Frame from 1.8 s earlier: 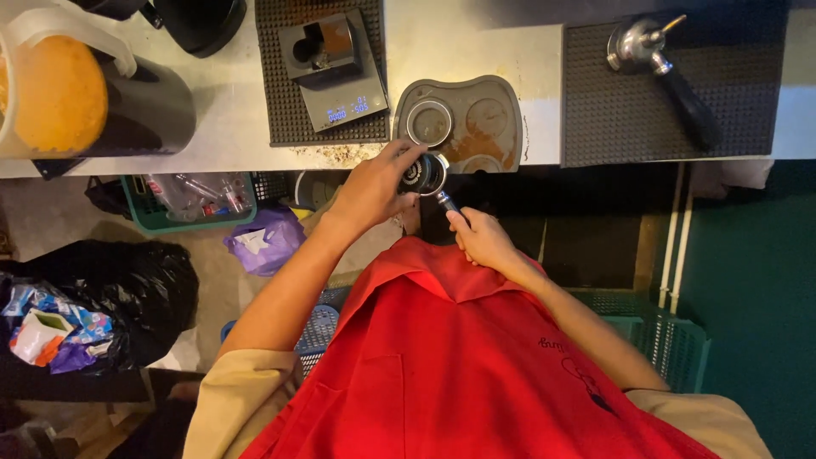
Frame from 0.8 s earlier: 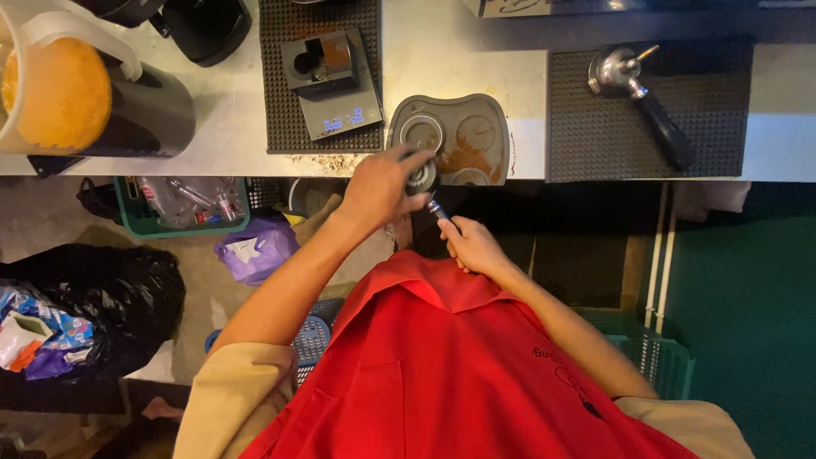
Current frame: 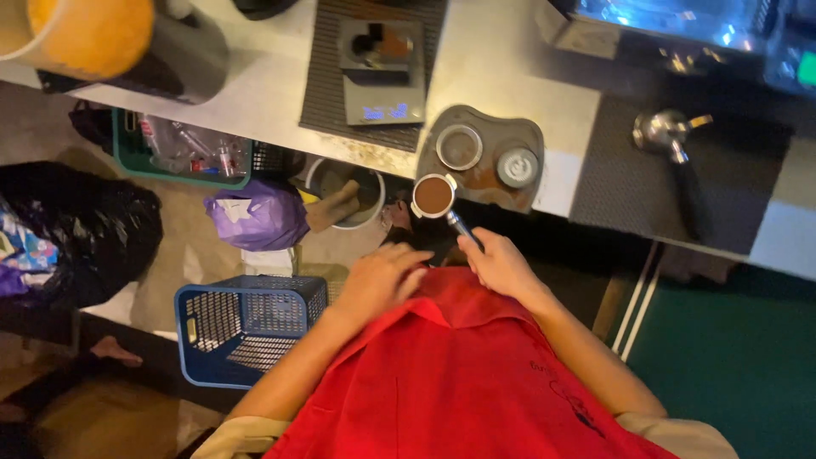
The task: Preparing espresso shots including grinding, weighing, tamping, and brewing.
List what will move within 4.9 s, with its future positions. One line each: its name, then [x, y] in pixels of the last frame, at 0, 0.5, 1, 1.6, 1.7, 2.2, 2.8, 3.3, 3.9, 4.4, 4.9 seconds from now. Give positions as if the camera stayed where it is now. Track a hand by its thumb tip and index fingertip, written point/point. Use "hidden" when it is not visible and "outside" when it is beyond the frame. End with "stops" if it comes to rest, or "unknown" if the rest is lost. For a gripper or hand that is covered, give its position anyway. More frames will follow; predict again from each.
black-handled portafilter: [447, 213] [292, 52] outside outside outside [484, 116] outside outside outside outside outside
scale with green display: [803, 69] [803, 69] [803, 69] [803, 69] [803, 69] [803, 69] [803, 69] [803, 69] [803, 69] outside [808, 51]
left hand: [422, 273]/[431, 260] [253, 84]/[236, 53] [330, 96]/[315, 80] [329, 96]/[318, 84] [329, 97]/[318, 84] [291, 87]/[289, 70] [675, 189]/[677, 187] [664, 195]/[669, 194] [701, 162]/[699, 146] outside/[793, 12] [789, 84]/[760, 12]
right hand: [461, 238]/[466, 266] [320, 87]/[317, 109] outside/[245, 14] outside/[243, 12] outside/[240, 14] [500, 152]/[493, 166] outside outside outside outside outside

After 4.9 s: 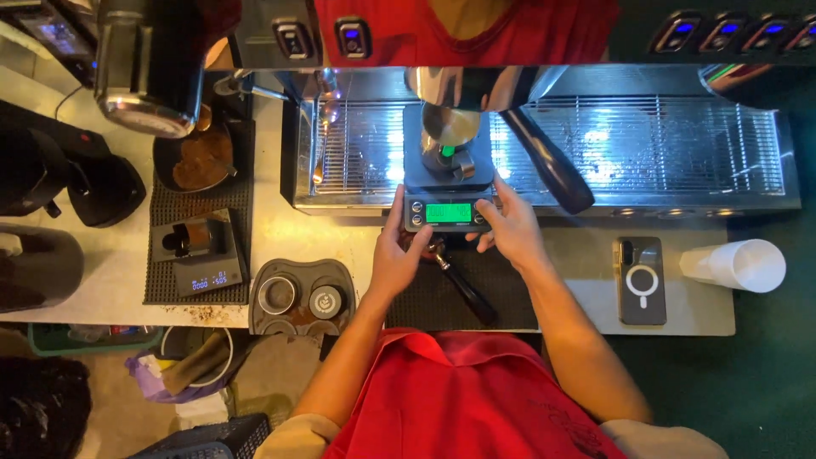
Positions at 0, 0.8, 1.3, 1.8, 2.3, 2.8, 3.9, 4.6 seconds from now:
black-handled portafilter: [453, 272] [453, 272] [453, 272] [453, 272] [442, 257] [353, 283] [188, 235] [190, 233]
metal dosing ring: [278, 295] [278, 295] [278, 295] [278, 295] [278, 295] [260, 291] [181, 239] [172, 240]
left hand: [429, 226]/[397, 183] [484, 319]/[498, 312] unknown
right hand: [479, 199]/[489, 165] [730, 222]/[786, 151] [525, 270]/[517, 258] [502, 274]/[497, 266] [450, 288]/[459, 263] [361, 303]/[366, 297] [202, 239]/[202, 227] [209, 219]/[211, 199]

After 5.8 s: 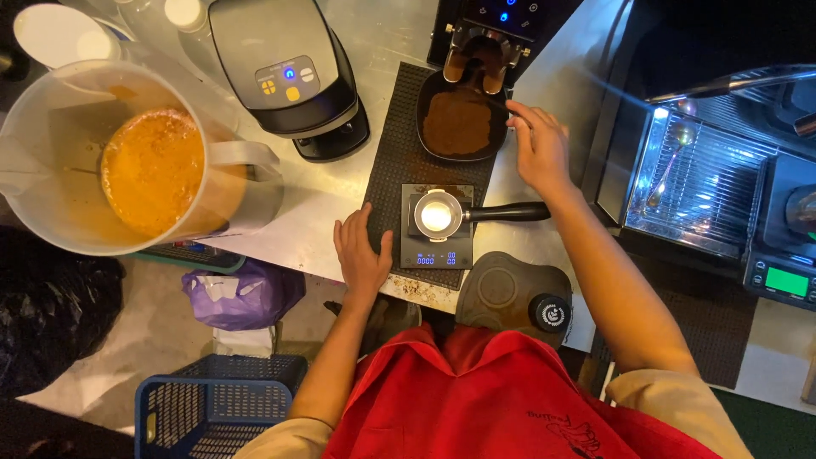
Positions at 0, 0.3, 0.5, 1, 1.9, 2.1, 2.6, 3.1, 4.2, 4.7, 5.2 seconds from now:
metal spoon: [500, 105] [499, 100] [496, 106] [491, 104] [491, 129] [504, 123] [483, 214] [495, 108] [505, 138] [502, 211] [491, 128]
right hand: [516, 120]/[504, 104] [518, 116]/[503, 102] [520, 116]/[504, 106] [518, 116]/[503, 104] [522, 128]/[509, 123] [541, 120]/[526, 114] [520, 226]/[504, 217] [519, 120]/[507, 110] [546, 140]/[527, 133] [549, 214]/[536, 204] [530, 130]/[516, 122]

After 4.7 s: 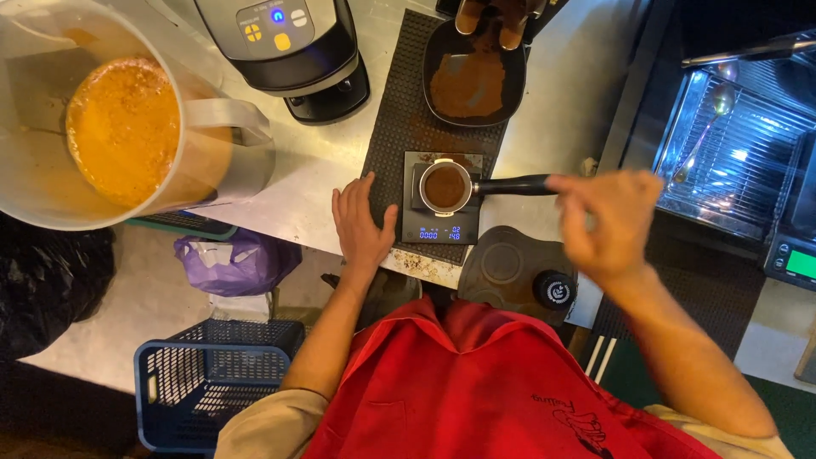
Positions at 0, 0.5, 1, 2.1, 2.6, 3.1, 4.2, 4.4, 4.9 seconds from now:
metal spoon: [516, 186] [505, 92] [521, 72] [502, 183] [534, 81] [496, 96] [520, 109] [495, 100] [491, 94]
right hand: [568, 191]/[554, 179] [548, 94]/[534, 85] [558, 88]/[545, 77] [545, 190]/[525, 178] [573, 101]/[561, 85] [538, 97]/[523, 93] [576, 121]/[558, 112] [555, 107]/[582, 73] [498, 192]/[515, 214]

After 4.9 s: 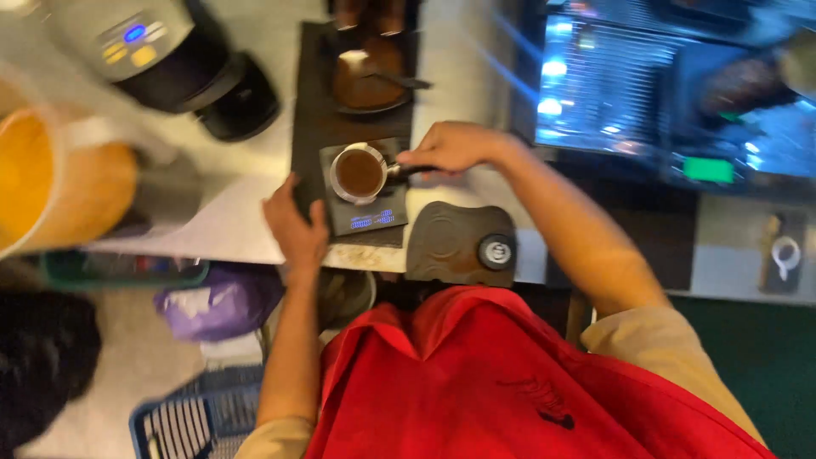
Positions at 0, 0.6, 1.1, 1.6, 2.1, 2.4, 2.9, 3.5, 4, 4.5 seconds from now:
black-handled portafilter: [385, 171] [456, 306] [439, 310] [446, 306] [446, 305] [446, 305] [503, 300] [638, 271] [599, 283] [497, 317]
round black coffee distributor: [496, 252] [496, 252] [496, 252] [501, 255] [443, 295] [444, 295] [488, 276] [632, 241] [597, 255] [497, 288]
metal dosing ring: [358, 173] [452, 284] [445, 290] [437, 227] stops
left hand: [318, 200]/[293, 175] [398, 272]/[394, 241] [441, 320]/[466, 273] [483, 273]/[518, 238] [436, 320]/[455, 276] [438, 320]/[456, 278] [506, 333]/[491, 322] [641, 288]/[637, 308] [605, 299]/[604, 306] [504, 331]/[511, 326]
right hand: [401, 163]/[427, 182] [455, 332]/[448, 350] [438, 329]/[428, 343] [450, 328]/[442, 338] [456, 323]/[451, 338] [457, 326]/[453, 342] [512, 327]/[518, 346] outside [692, 282]/[679, 283] [507, 332]/[482, 345]

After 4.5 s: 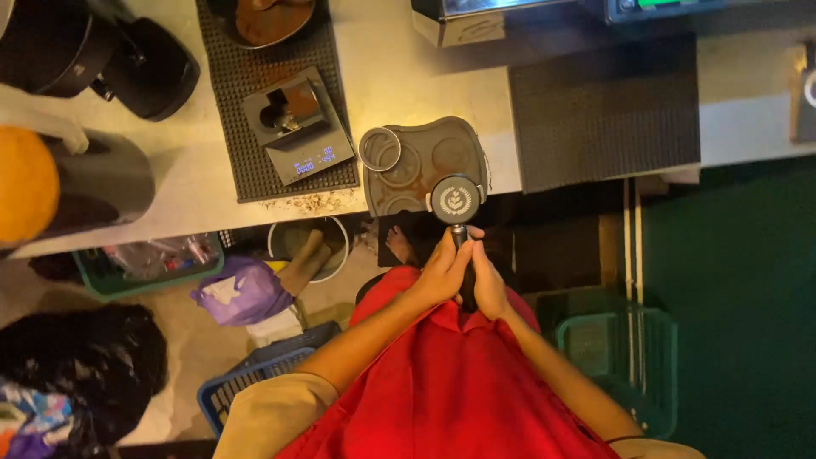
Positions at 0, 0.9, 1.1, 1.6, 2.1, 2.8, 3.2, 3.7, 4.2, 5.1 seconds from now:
black-handled portafilter: [459, 229] [456, 234] [458, 233] [459, 228] [459, 228] [388, 193] [164, 122] [129, 88] [117, 93] [780, 66]
round black coffee distributor: [455, 199] [456, 207] [462, 206] [455, 202] [454, 169] [448, 153] stops
left hand: [465, 241]/[475, 235] [461, 232]/[463, 187] [458, 234]/[458, 236] [457, 233]/[467, 199] [466, 195]/[475, 158] [383, 201]/[323, 172] [251, 184]/[232, 169] [248, 156]/[229, 150] [250, 156]/[229, 150] [638, 127]/[637, 117]
right hand: [479, 244]/[457, 264] [460, 250]/[450, 270] [462, 250]/[454, 270] [467, 246]/[462, 267] [470, 246]/[466, 266] [412, 218]/[417, 236] [186, 142]/[195, 157] [121, 94]/[142, 115] [104, 109]/[134, 124] [804, 95]/[771, 118]

